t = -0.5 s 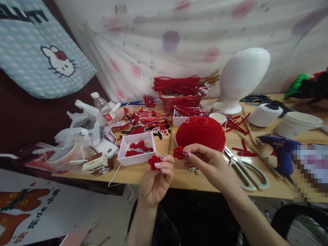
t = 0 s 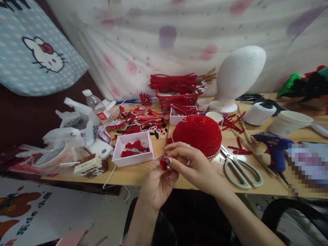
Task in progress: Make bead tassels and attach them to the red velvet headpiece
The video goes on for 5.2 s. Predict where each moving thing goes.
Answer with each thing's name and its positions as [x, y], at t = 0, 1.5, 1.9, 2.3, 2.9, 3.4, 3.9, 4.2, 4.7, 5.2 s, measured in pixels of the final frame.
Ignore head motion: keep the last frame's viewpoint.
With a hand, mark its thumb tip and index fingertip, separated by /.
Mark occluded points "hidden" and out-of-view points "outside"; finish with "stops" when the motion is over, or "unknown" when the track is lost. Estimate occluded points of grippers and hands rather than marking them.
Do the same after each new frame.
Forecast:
larger red velvet flower: [163, 163] [199, 162] [198, 165] [212, 164] [207, 162] [211, 158] [206, 160] [207, 163] [204, 165] [201, 168]
small red velvet flower: [170, 141] [170, 141] [170, 141] [170, 141] [170, 137] [186, 151] [195, 162] [194, 163] [191, 165] [190, 169]
left hand: [172, 160]/[167, 157] [156, 161]/[156, 165] [197, 167]/[201, 172] [175, 168]/[179, 168] [169, 139]/[171, 141] [184, 159]/[186, 161] [190, 161]/[187, 159] [191, 159]/[184, 150] [191, 163]/[180, 147] [185, 162]/[182, 154]
right hand: [168, 158]/[165, 161] [208, 162]/[205, 171] [206, 169]/[202, 175] [219, 165]/[216, 175] [216, 165]/[210, 171] [218, 161]/[210, 164] [216, 162]/[209, 167] [216, 165]/[212, 171] [212, 167]/[208, 172] [208, 169]/[203, 173]

